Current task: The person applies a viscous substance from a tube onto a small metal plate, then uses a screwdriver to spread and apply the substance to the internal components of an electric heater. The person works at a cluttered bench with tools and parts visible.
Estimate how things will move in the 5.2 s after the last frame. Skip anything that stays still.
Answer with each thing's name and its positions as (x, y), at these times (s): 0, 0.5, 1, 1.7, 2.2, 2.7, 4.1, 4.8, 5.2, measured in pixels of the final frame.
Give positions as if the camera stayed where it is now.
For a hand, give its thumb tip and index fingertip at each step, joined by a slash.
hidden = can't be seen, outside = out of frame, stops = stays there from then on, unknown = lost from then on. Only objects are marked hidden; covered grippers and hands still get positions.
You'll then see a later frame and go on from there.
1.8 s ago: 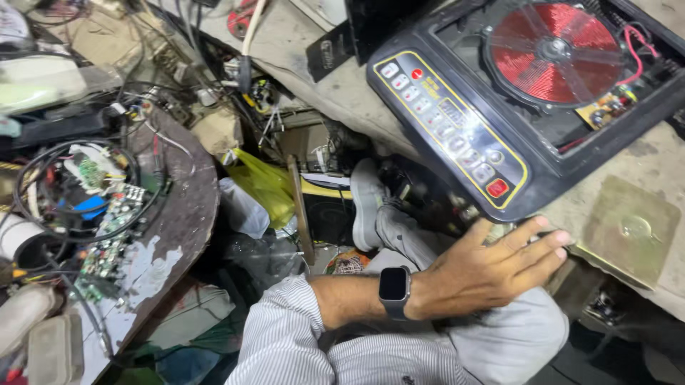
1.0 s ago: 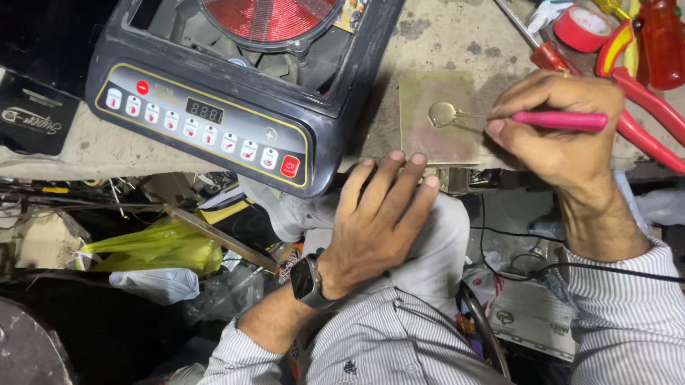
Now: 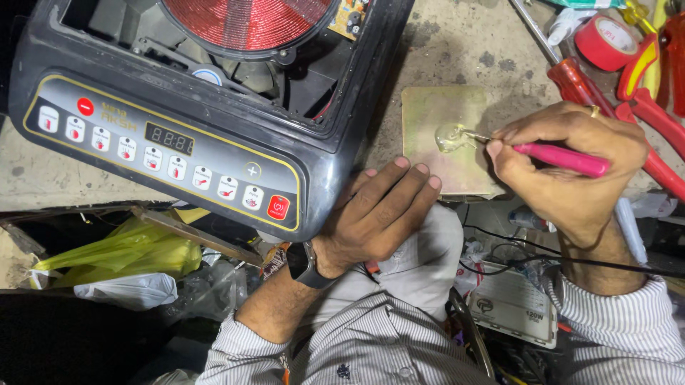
small pink-handled screwdriver: (533, 150) (586, 226) (639, 225) (674, 207) (646, 223) (677, 215) outside outside outside
left hand: (419, 198)/(432, 181) (480, 251)/(500, 239) (525, 250)/(550, 238) (552, 246)/(577, 234) (551, 248)/(571, 237) (561, 246)/(580, 233) (649, 198)/(661, 192) outside outside
right hand: (486, 147)/(506, 143) (556, 213)/(571, 212) (603, 209)/(621, 211) (626, 209)/(643, 208) (624, 210)/(641, 212) (631, 208)/(648, 210) outside outside outside

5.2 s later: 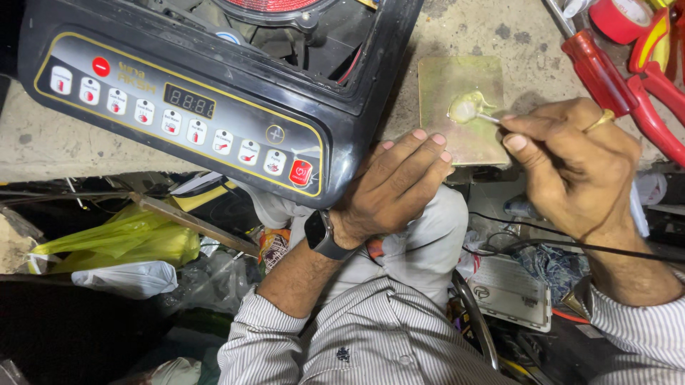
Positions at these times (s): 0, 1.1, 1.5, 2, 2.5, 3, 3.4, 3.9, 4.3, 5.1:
small pink-handled screwdriver: (524, 128) (547, 148) (557, 145) (559, 133) (546, 145) (556, 135) (565, 129) (558, 139) (541, 167) (555, 159)
left hand: (437, 170)/(443, 160) (468, 180)/(474, 170) (475, 181)/(481, 171) (462, 185)/(472, 175) (455, 187)/(464, 179) (460, 190)/(468, 181) (462, 195)/(472, 186) (458, 199)/(468, 189) (458, 201)/(467, 190) (469, 193)/(479, 183)
right hand: (510, 138)/(514, 124) (531, 157)/(533, 147) (561, 148)/(558, 134) (550, 138)/(549, 130) (540, 144)/(541, 137) (548, 148)/(542, 134) (554, 148)/(543, 133) (546, 154)/(542, 143) (536, 169)/(539, 158) (545, 160)/(545, 148)

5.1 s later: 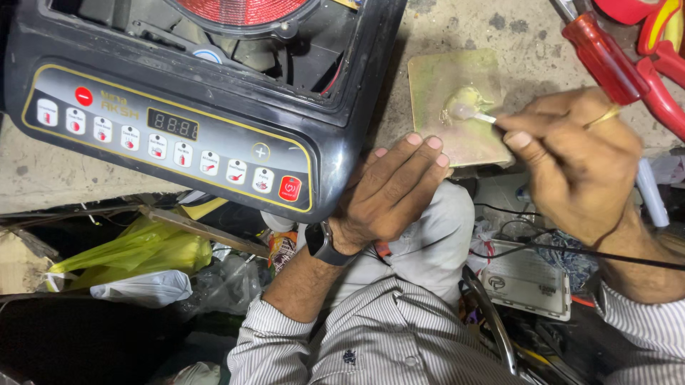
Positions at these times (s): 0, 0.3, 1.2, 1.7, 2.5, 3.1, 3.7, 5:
small pink-handled screwdriver: (518, 127) (531, 117) (515, 146) (518, 137) (529, 120) (543, 115) (530, 131) (560, 95)
left hand: (432, 171)/(440, 160) (429, 176)/(440, 166) (424, 192)/(433, 181) (430, 190)/(440, 178) (431, 186)/(441, 175) (444, 180)/(453, 170) (456, 176)/(462, 166) (461, 164)/(470, 153)
right hand: (509, 130)/(506, 116) (515, 137)/(507, 125) (502, 150)/(500, 142) (518, 141)/(512, 132) (508, 130)/(507, 122) (529, 132)/(521, 118) (541, 126)/(536, 116) (559, 99)/(550, 88)

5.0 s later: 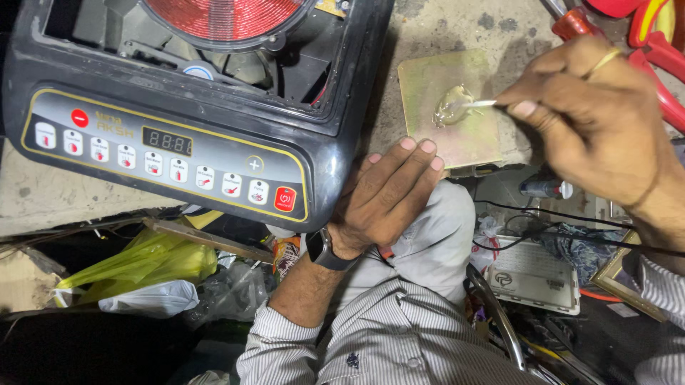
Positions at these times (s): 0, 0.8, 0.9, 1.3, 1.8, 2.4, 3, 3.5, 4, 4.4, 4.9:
small pink-handled screwdriver: (520, 102) (505, 114) (527, 90) (508, 116) (507, 121) (519, 121) (530, 111) (531, 117) (542, 107) (546, 102) (540, 117)
left hand: (428, 174)/(435, 163) (424, 178)/(436, 165) (423, 179)/(434, 166) (420, 180)/(432, 167) (422, 178)/(433, 169) (436, 175)/(448, 163) (437, 178)/(449, 167) (440, 174)/(451, 166) (439, 174)/(454, 164) (445, 176)/(454, 162) (447, 173)/(458, 163)
right hand: (520, 106)/(509, 95) (513, 109)/(503, 96) (515, 107)/(506, 96) (516, 118)/(502, 106) (509, 129)/(500, 118) (526, 121)/(516, 111) (523, 124)/(514, 113) (524, 125)/(523, 115) (534, 118)/(534, 111) (538, 115)/(538, 106) (535, 121)/(535, 110)

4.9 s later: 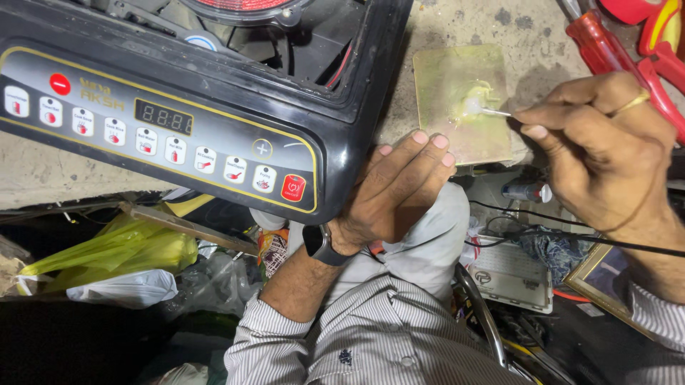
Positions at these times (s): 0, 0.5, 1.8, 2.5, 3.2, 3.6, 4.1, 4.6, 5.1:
small pink-handled screwdriver: (533, 119) (554, 105) (541, 117) (527, 115) (522, 125) (540, 120) (541, 119) (542, 113) (531, 131)
right hand: (527, 122)/(528, 111) (543, 117)/(540, 103) (530, 128)/(531, 122) (532, 118)/(528, 110) (522, 125)/(525, 118) (527, 118)/(526, 114) (537, 125)/(532, 115) (522, 123)/(527, 114) (520, 129)/(521, 122)

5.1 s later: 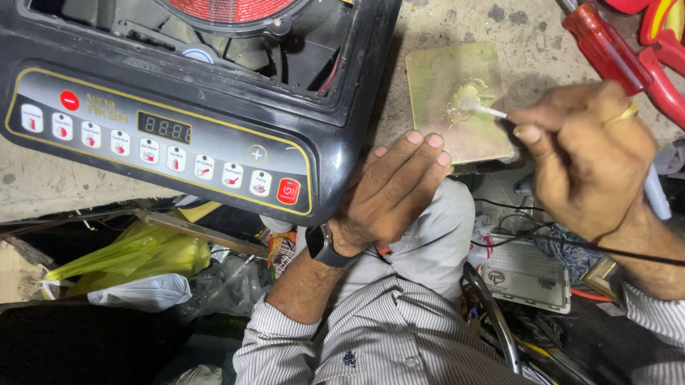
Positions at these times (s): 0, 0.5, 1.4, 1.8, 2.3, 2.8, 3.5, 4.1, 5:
small pink-handled screwdriver: (527, 123) (535, 117) (524, 123) (556, 98) (566, 107) (548, 99) (568, 79) outside outside
left hand: (433, 170)/(441, 161) (437, 170)/(445, 161) (441, 171)/(446, 159) (440, 186)/(455, 163) (385, 221)/(395, 197) (267, 263)/(257, 246) (288, 305)/(286, 300) (259, 300)/(252, 297) (247, 303)/(242, 296)
right hand: (516, 122)/(515, 114) (529, 120)/(528, 112) (527, 115)/(526, 112) (557, 100)/(572, 82) (552, 110)/(566, 102) (531, 109)/(548, 91) (570, 69)/(565, 73) outside outside

